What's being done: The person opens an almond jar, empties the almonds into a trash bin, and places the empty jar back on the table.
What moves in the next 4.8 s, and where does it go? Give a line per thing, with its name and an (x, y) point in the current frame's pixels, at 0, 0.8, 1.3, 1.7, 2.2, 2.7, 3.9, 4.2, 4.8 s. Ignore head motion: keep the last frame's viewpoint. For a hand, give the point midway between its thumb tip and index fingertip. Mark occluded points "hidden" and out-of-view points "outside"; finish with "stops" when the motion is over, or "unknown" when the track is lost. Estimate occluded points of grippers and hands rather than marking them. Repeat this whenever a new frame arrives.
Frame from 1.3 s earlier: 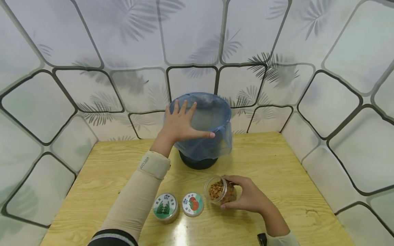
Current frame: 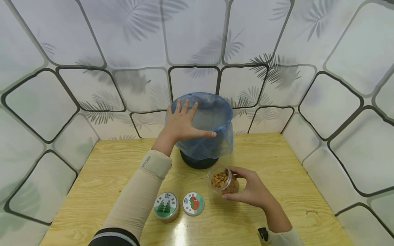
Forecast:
clear plastic almond jar: (223, 181) (224, 171) (227, 164) (231, 156) (235, 147) (238, 137) (241, 125) (242, 122) (242, 114)
right hand: (223, 182) (225, 172) (228, 166) (232, 158) (237, 148) (239, 138) (242, 125) (242, 122) (242, 115)

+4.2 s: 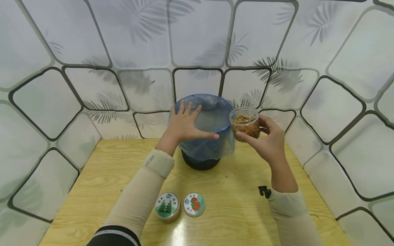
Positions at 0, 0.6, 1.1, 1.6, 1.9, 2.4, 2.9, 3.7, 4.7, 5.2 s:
clear plastic almond jar: (245, 124) (245, 116) (245, 112) (243, 111) (242, 110) (241, 108) (240, 108) stops
right hand: (245, 124) (245, 117) (245, 113) (243, 112) (243, 111) (242, 110) (242, 108) stops

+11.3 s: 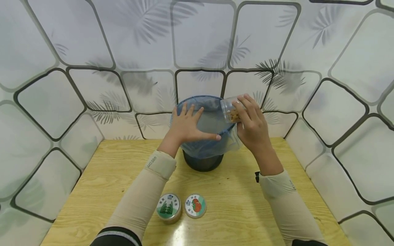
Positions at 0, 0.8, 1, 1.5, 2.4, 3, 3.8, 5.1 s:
clear plastic almond jar: (233, 109) (231, 110) (230, 109) (230, 108) (230, 108) (232, 108) (236, 108) (248, 130)
right hand: (239, 109) (238, 109) (238, 109) (236, 109) (235, 108) (236, 107) (239, 110) (250, 129)

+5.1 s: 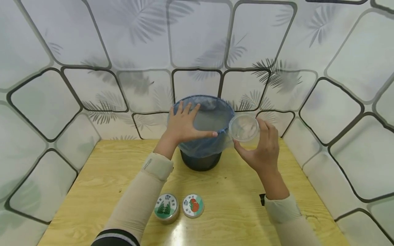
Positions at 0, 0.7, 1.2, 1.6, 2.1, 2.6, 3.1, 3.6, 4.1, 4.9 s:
clear plastic almond jar: (245, 129) (245, 136) (245, 147) (243, 153) (240, 166) (239, 173) (238, 179) (237, 182) stops
left hand: (206, 118) (204, 112) (198, 108) (195, 111) (190, 116) (184, 122) (181, 128) (178, 138) (179, 149) (183, 169)
right hand: (246, 128) (247, 135) (243, 144) (242, 153) (237, 165) (237, 172) (236, 176) (236, 178) (236, 179) (237, 181)

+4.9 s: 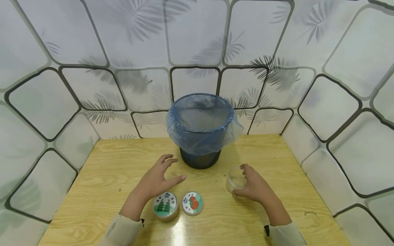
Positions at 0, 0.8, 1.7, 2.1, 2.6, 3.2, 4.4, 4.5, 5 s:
left hand: (182, 167) (178, 176) (175, 189) (174, 191) (174, 194) (172, 195) (174, 201) (174, 202) (174, 204)
right hand: (236, 179) (232, 174) (218, 178) (211, 179) (203, 181) (194, 183) (178, 197) (177, 198) (173, 202)

